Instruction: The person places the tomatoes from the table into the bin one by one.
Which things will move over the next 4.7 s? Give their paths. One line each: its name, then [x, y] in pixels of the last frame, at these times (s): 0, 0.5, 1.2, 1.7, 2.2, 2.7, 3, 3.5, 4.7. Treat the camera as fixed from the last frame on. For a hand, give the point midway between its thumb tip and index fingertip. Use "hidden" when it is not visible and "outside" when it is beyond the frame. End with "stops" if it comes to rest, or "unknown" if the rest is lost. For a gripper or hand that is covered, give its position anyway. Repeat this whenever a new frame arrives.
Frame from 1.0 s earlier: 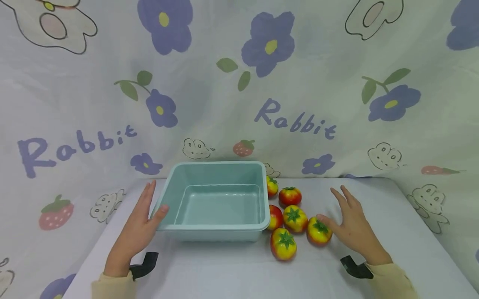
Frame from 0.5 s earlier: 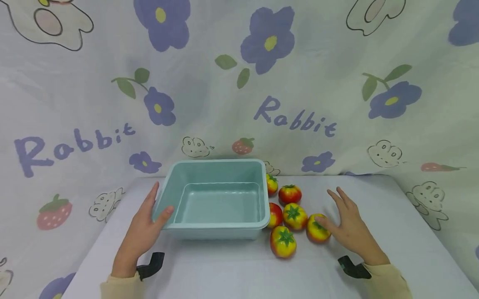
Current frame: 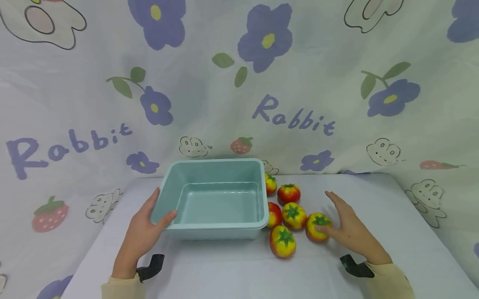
red and yellow tomato: [318, 228] [318, 228] [319, 228] [320, 226] [319, 222] [311, 215] [304, 209] [291, 203] [262, 197]
right hand: [314, 210] [308, 223] [308, 229] [310, 226] [308, 221] [301, 215] [293, 208] [280, 201] [252, 197]

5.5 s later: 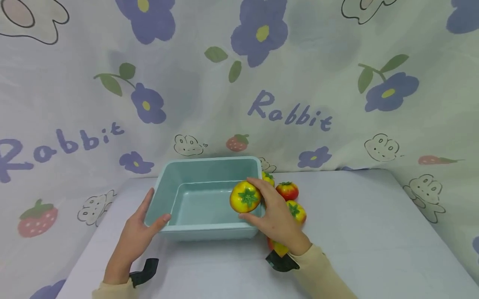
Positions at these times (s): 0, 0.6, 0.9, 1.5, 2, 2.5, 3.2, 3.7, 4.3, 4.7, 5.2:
red and yellow tomato: [245, 198] [216, 219] stops
right hand: [234, 198] [233, 198] [234, 199] [252, 188] [271, 178] [279, 176] [284, 181] [280, 188] stops

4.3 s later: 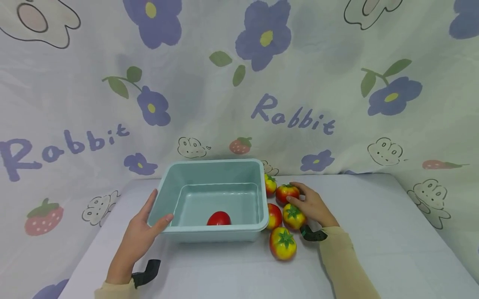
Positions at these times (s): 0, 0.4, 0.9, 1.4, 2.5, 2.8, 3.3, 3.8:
red and yellow tomato: [287, 194] [287, 194] [287, 191] [288, 186] [284, 182] [281, 181] [276, 183] [269, 187]
right hand: [281, 191] [281, 190] [281, 189] [282, 184] [280, 178] [276, 179] [271, 181] [263, 185]

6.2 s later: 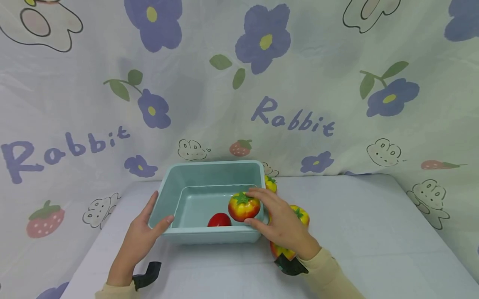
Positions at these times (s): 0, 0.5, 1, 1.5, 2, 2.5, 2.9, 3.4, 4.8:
red and yellow tomato: [244, 207] [229, 201] stops
right hand: [236, 208] [237, 210] [246, 202] [268, 190] [283, 187] [286, 201] [286, 207] [286, 213] [288, 217]

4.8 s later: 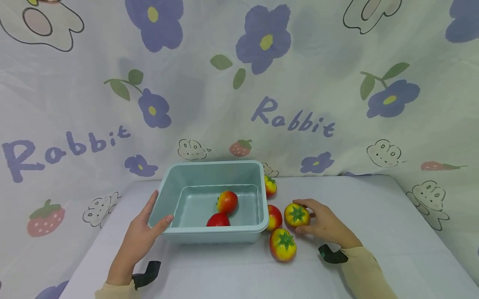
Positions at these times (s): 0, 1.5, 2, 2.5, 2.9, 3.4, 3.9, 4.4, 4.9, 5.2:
red and yellow tomato: [297, 216] [296, 206] [295, 203] [291, 200] [288, 199] [280, 201] [269, 201] [255, 201] [247, 203] [246, 203]
right hand: [287, 217] [287, 206] [286, 203] [283, 200] [280, 199] [274, 203] [262, 202] [248, 203] [239, 205] [237, 205]

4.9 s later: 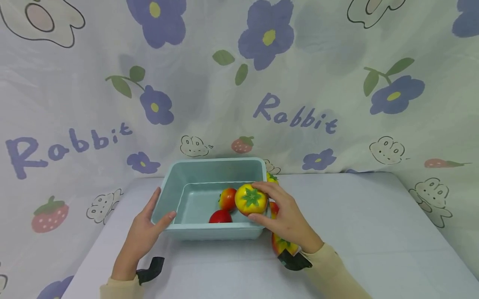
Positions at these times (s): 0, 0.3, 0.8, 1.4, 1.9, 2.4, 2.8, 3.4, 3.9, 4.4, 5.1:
red and yellow tomato: [251, 200] [249, 200] [237, 202] stops
right hand: [241, 202] [239, 202] [240, 203] [251, 202] [265, 206] [274, 216] [281, 221] [278, 236] [274, 239] stops

